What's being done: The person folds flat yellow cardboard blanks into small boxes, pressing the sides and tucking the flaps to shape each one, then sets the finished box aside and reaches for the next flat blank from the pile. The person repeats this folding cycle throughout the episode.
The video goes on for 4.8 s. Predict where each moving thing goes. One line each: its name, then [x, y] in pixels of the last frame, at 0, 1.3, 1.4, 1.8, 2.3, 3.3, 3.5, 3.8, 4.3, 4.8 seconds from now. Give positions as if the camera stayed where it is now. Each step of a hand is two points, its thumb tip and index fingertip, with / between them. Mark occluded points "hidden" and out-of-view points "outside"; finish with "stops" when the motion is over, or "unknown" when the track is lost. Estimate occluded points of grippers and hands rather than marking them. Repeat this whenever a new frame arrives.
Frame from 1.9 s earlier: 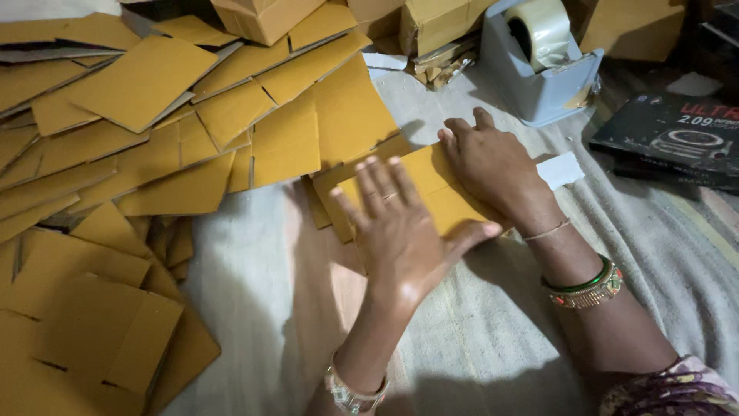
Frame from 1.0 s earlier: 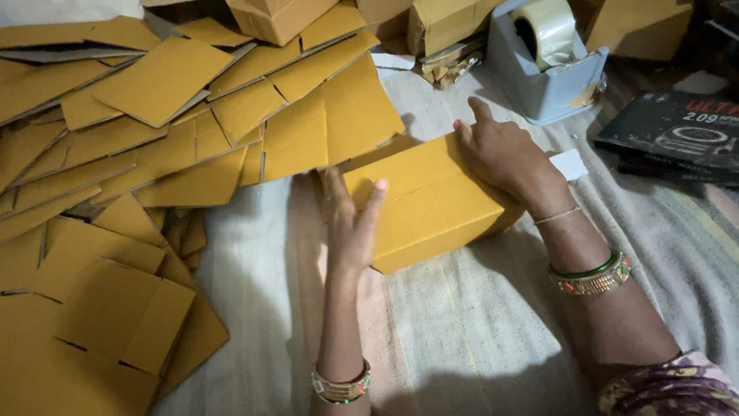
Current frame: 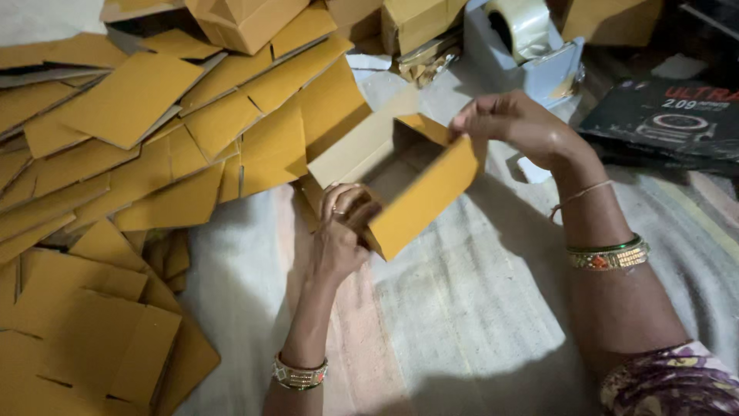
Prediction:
small yellow cardboard box: [402, 179] [420, 189] [422, 188] [426, 189] [425, 190] [404, 178] [388, 173] [388, 171] [381, 182] [389, 172]
left hand: [375, 232]/[377, 202] [397, 229]/[364, 213] [398, 229]/[372, 221] [392, 223]/[372, 229] [390, 222]/[372, 223] [366, 210]/[323, 169] [353, 208]/[282, 188] [439, 212]/[378, 125] [457, 185]/[412, 97] [412, 221]/[346, 147]
right hand: [465, 118]/[457, 129] [465, 158]/[458, 114] [465, 156]/[464, 127] [460, 140]/[476, 142] [445, 125]/[462, 136] [447, 108]/[426, 96] [431, 110]/[417, 99] [427, 113]/[416, 104] [420, 111]/[409, 100] [418, 111]/[412, 102]

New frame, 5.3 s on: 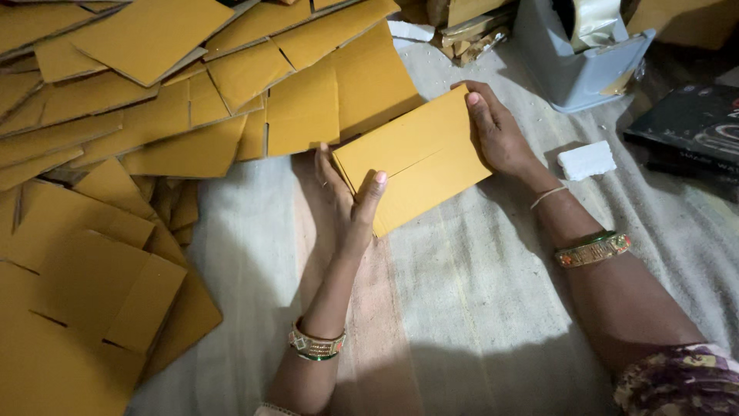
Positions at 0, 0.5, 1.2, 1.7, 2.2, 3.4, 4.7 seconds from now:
small yellow cardboard box: [416, 159] [423, 154] [419, 158] [418, 158] [415, 157] [434, 154] [408, 140]
left hand: [378, 174]/[318, 145] [380, 177]/[332, 140] [376, 168]/[351, 152] [371, 172]/[338, 172] [372, 169]/[349, 154] [415, 187]/[379, 163] [379, 185]/[344, 156]
right hand: [468, 87]/[448, 83] [492, 87]/[470, 77] [453, 112]/[469, 64] [402, 155]/[401, 104] [457, 113]/[476, 70] [485, 82]/[475, 86] [483, 90]/[488, 61]

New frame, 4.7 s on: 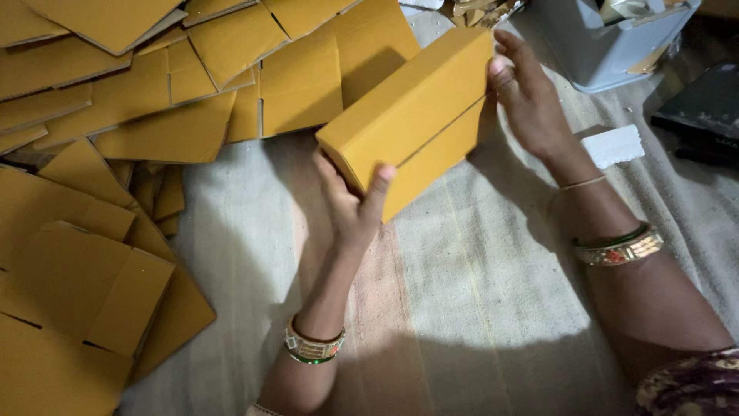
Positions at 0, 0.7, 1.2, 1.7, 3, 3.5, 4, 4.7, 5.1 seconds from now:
small yellow cardboard box: [413, 121] [457, 134] [437, 132] [427, 137] [424, 139] [423, 135] [438, 124] [428, 130] [441, 124]
left hand: [383, 171]/[343, 137] [437, 245]/[434, 166] [513, 158]/[454, 68] [495, 159]/[453, 60] [389, 161]/[362, 152] [387, 162]/[388, 148] [385, 154]/[384, 146] [386, 153]/[374, 144] [385, 149]/[346, 164]
right hand: [496, 66]/[500, 34] [502, 80]/[491, 55] [486, 82]/[468, 50] [478, 78]/[461, 55] [456, 90]/[455, 57] [454, 95]/[448, 60] [410, 134]/[392, 93] [464, 88]/[463, 54] [399, 144]/[376, 118]

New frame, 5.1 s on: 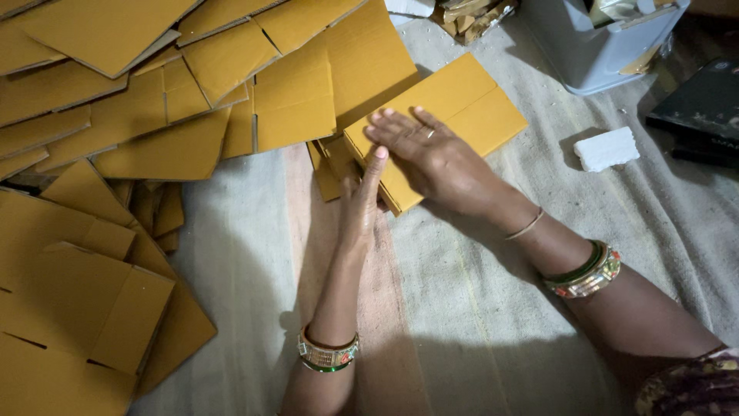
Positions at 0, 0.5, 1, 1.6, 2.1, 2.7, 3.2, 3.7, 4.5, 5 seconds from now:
small yellow cardboard box: [436, 129] [431, 143] [467, 132] [463, 134] [448, 143] [476, 116] hidden hidden hidden hidden
yellow cardboard box blank: [365, 81] [365, 81] [365, 81] [365, 81] [365, 81] [365, 81] [365, 81] [371, 111] [469, 82] [462, 137]
left hand: [382, 155]/[345, 171] [411, 172]/[388, 150] [429, 193]/[399, 144] [410, 194]/[420, 157] [400, 183]/[425, 166] [389, 184]/[376, 159] [254, 176]/[204, 155] [349, 172]/[319, 159] [300, 166]/[326, 187] [259, 203]/[291, 151]
right hand: [394, 151]/[370, 127] [479, 80]/[472, 57] [403, 153]/[397, 131] [524, 48]/[512, 51] [435, 142]/[419, 127] [609, 4]/[513, 30] [512, 54]/[487, 70] [433, 140]/[431, 134] [595, 73]/[594, 69] [548, 57]/[560, 22]

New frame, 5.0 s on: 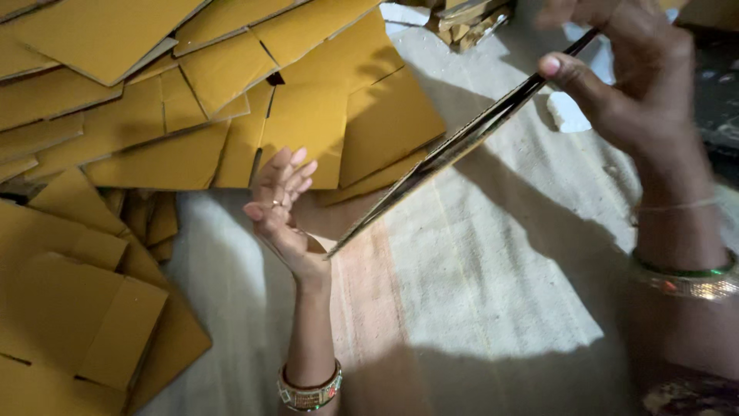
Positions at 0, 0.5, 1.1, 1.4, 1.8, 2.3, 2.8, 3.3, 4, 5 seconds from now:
yellow cardboard box blank: [462, 144] [481, 173] [459, 161] [477, 138] [472, 158] [452, 159] [456, 161] [455, 161] [444, 172] [451, 180]
left hand: [255, 211]/[287, 158] [371, 332]/[334, 205] [303, 264]/[344, 174] [328, 213]/[330, 124] [345, 237]/[324, 138] [416, 225]/[413, 203] [396, 219]/[399, 203] [392, 217]/[399, 204] [376, 182]/[321, 129] [370, 181]/[371, 160]
right hand: [543, 65]/[555, 31] [617, 32]/[565, 18] [671, 24]/[586, 33] [650, 13]/[543, 29] [591, 6]/[532, 25] [482, 149]/[483, 53] [528, 56]/[520, 43] [504, 153]/[502, 41] [529, 121]/[498, 65] [516, 159]/[490, 119]

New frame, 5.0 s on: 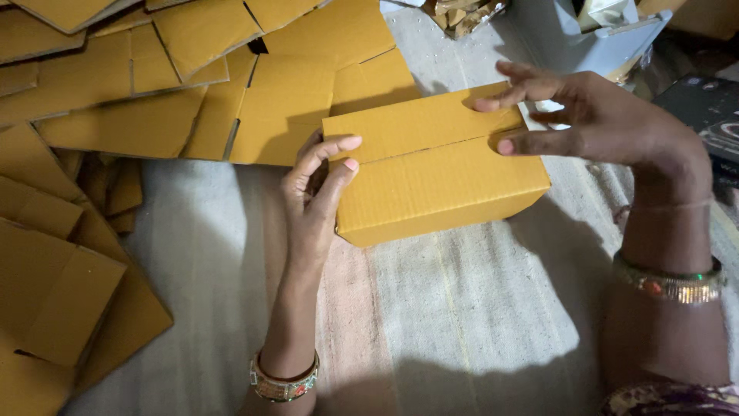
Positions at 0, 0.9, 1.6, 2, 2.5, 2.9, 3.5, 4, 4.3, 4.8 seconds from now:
yellow cardboard box blank: [436, 164] [448, 166] [447, 167] [436, 169] [419, 167] [420, 164] [426, 165] [436, 158] [460, 104] [428, 160]
left hand: [353, 164]/[356, 143] [368, 169]/[361, 133] [366, 169]/[359, 129] [363, 161]/[356, 127] [524, 230]/[432, 98] [471, 223]/[402, 87] [346, 134]/[327, 121] [360, 161]/[356, 139] [395, 197]/[363, 139] [416, 258]/[385, 165]
right hand: [502, 153]/[479, 111] [383, 189]/[393, 111] [376, 208]/[368, 138] [471, 109]/[475, 63] [462, 113]/[460, 85] [459, 109]/[456, 80] [462, 102]/[500, 59] [481, 125]/[485, 67] [519, 133]/[514, 53] [507, 189]/[488, 143]

